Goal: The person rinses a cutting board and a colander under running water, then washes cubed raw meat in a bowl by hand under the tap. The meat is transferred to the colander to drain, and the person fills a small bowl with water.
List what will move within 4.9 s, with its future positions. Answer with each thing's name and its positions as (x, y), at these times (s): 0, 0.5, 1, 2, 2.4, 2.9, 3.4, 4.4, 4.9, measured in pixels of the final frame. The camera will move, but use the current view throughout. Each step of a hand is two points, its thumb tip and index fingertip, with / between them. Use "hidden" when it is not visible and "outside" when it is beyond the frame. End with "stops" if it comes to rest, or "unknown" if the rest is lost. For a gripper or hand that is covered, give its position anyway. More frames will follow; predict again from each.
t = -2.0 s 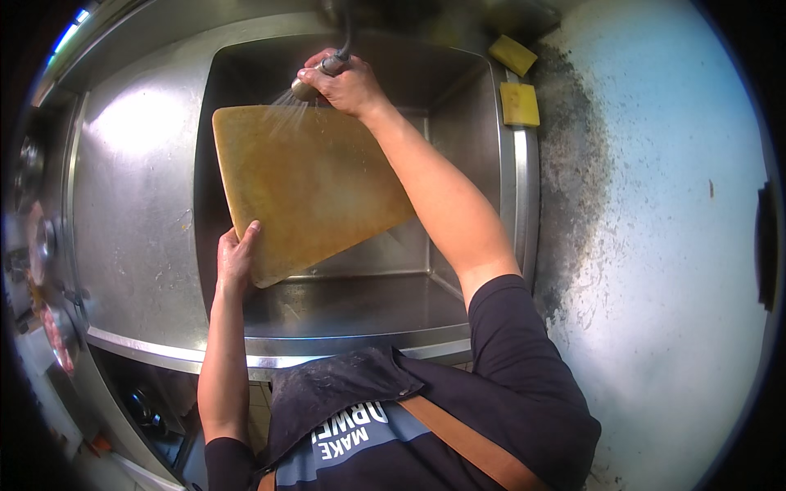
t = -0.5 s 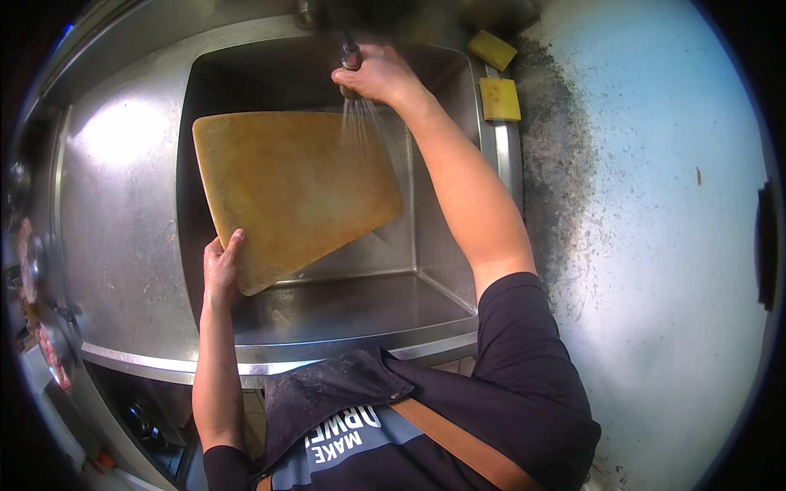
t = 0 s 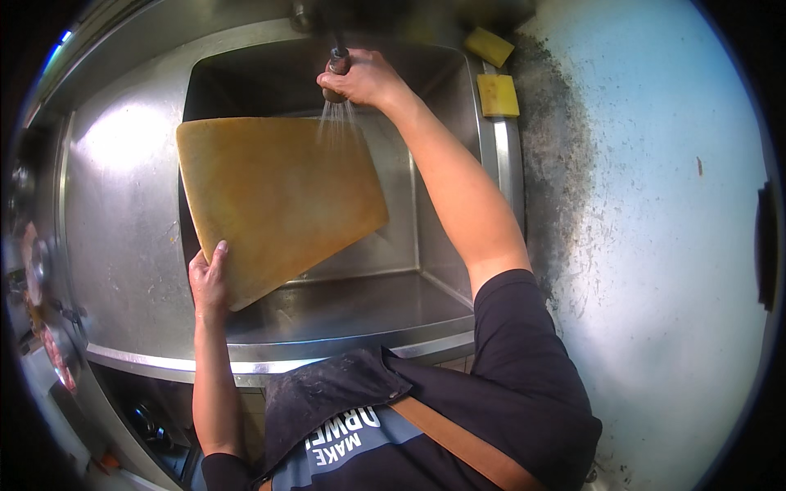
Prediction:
yellow cutting board: (276, 200) (274, 202) (272, 204) (272, 205) (271, 206) (277, 199) (291, 188) (297, 214) (286, 228)
metal faucet spray head: (335, 79) (332, 78) (331, 85) (345, 82) (339, 88) (249, 142) (268, 130) (290, 89) (280, 79)
right hand: (323, 81)/(336, 79) (323, 79)/(335, 75) (323, 83)/(336, 83) (340, 82)/(349, 79) (330, 86)/(341, 84) (247, 134)/(262, 137) (257, 130)/(275, 134) (281, 112)/(300, 102) (266, 105)/(291, 100)

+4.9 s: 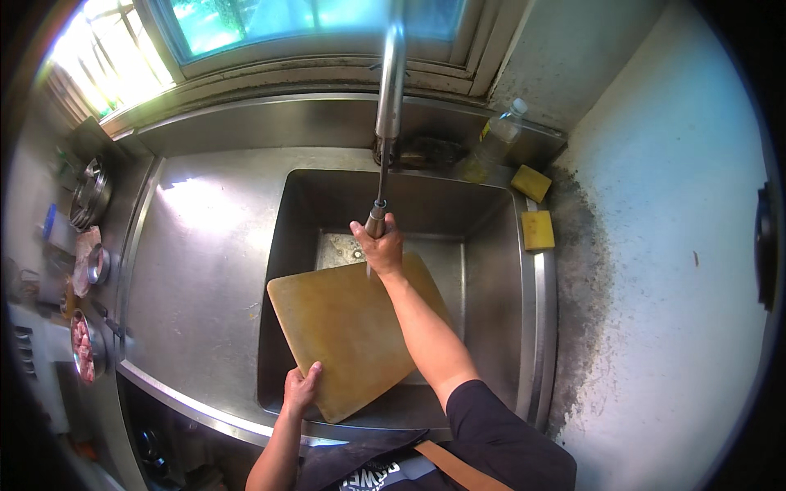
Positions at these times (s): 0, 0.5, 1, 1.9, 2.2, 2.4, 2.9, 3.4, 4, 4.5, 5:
yellow cutting board: (351, 331) (349, 333) (368, 322) (346, 357) (291, 488) outside hidden outside outside outside outside
left hand: (317, 364)/(322, 367) (315, 367)/(321, 369) (337, 361)/(339, 368) (361, 359)/(369, 357) outside/(296, 484) outside unknown
right hand: (351, 229)/(370, 227) (350, 205)/(352, 212) (389, 146)/(396, 164) (469, 313)/(472, 321) (435, 344)/(440, 349) (403, 385)/(411, 384) (316, 474)/(323, 466) (390, 454)/(397, 447) outside outside outside

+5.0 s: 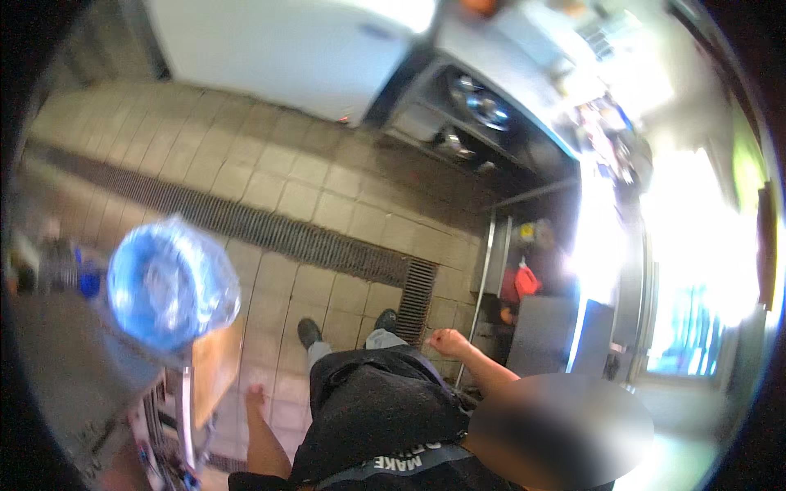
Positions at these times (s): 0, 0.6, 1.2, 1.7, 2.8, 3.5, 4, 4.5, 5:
large steel colander: hidden hidden hidden hidden hidden hidden (461, 135) (538, 193) (574, 251)
left hand: (254, 383)/(260, 384) (370, 211)/(364, 208) (461, 101)/(452, 98) (456, 94)/(447, 95) (452, 92)/(444, 95) (455, 99)/(452, 107) (452, 105)/(451, 108) (423, 107)/(420, 111) (461, 117)/(448, 127)
right hand: (426, 341)/(433, 341) (481, 330)/(479, 335) (517, 262)/(515, 270) (492, 150)/(486, 156) (506, 141)/(500, 147) (508, 143)/(501, 150) (488, 149)/(484, 155) (556, 224)/(561, 217) (605, 290)/(602, 297)

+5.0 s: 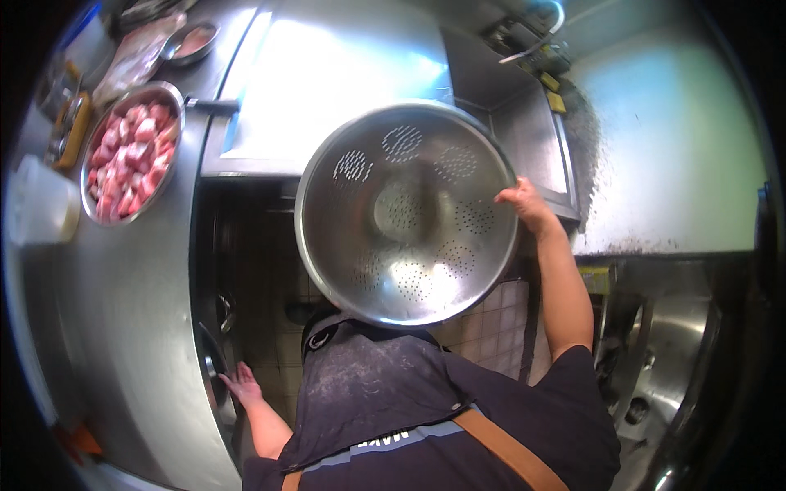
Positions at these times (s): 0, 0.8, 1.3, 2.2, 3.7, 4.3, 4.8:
metal faucet spray head: (508, 59) (508, 59) (508, 59) (529, 46) stops
large steel colander: (405, 215) (605, 113) (499, 118) (458, 131) (480, 114) (453, 109) (507, 107)
left hand: (218, 373)/(229, 366) (465, 141)/(457, 147) (469, 152)/(466, 154) (456, 150)/(450, 152) (467, 129)/(459, 132) (450, 115)/(441, 116) (491, 105)/(499, 82)
right hand: (500, 194)/(498, 184) (580, 143)/(586, 126) (515, 125)/(515, 126) (522, 39)/(518, 39) (456, 72)/(453, 76) (457, 140)/(447, 128) (508, 123)/(495, 123)

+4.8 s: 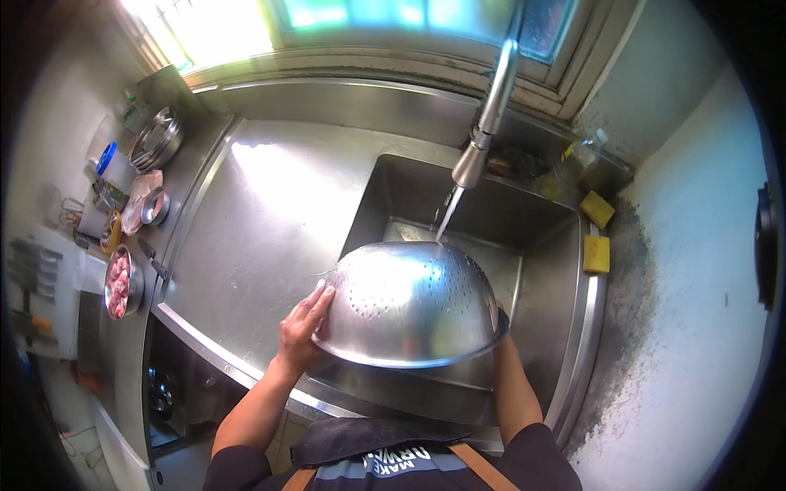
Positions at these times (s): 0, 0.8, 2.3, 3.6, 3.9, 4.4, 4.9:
large steel colander: (409, 304) (210, 276) stops
steel bowl of cubed raw meat: (122, 282) (122, 282) (333, 312) (414, 277) stops
small steel bowl: (155, 206) (155, 206) (155, 206) (155, 206) (155, 206) (161, 209) (226, 151)
slice of raw meat: (157, 207) (157, 207) (157, 207) (157, 207) (157, 207) (165, 208) (231, 158)
left hand: (322, 322)/(329, 288) (150, 319)/(179, 319) (286, 387)/(300, 371) (274, 385)/(283, 382) (156, 363)/(160, 361) (156, 221)/(154, 228) (199, 159)/(204, 140)
right hand: (489, 297)/(477, 290) (482, 187)/(481, 198) (415, 381)/(405, 322) (427, 237)/(426, 235) (442, 177)/(452, 192) (413, 295)/(420, 299) (328, 224)/(339, 217)

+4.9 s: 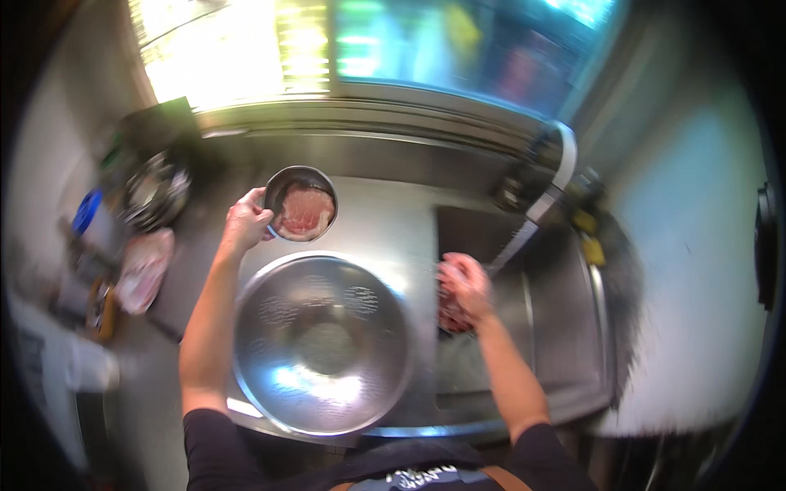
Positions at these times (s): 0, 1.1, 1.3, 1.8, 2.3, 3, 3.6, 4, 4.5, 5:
small steel bowl: (300, 204) (487, 268) (492, 262) (493, 263) (493, 263) (497, 260) (493, 266) (497, 257) (513, 264) (599, 260)
slice of raw meat: (303, 212) (503, 268) (507, 263) (504, 261) (506, 255) (514, 251) (509, 257) (504, 261) (522, 267) (559, 292)
left hand: (267, 212)/(266, 190) (495, 266)/(494, 255) (501, 268)/(490, 257) (494, 256)/(491, 254) (498, 252)/(497, 244) (509, 257)/(510, 243) (506, 248)/(503, 246) (495, 270)/(493, 254) (522, 265)/(512, 260) (558, 292)/(548, 294)
right hand: (447, 267)/(447, 260) (506, 259)/(496, 259) (510, 257)/(500, 254) (511, 257)/(500, 253) (511, 256)/(500, 253) (515, 253)/(503, 251) (510, 255)/(499, 253) (516, 252)/(505, 250) (530, 260)/(525, 252) (613, 262)/(620, 249)

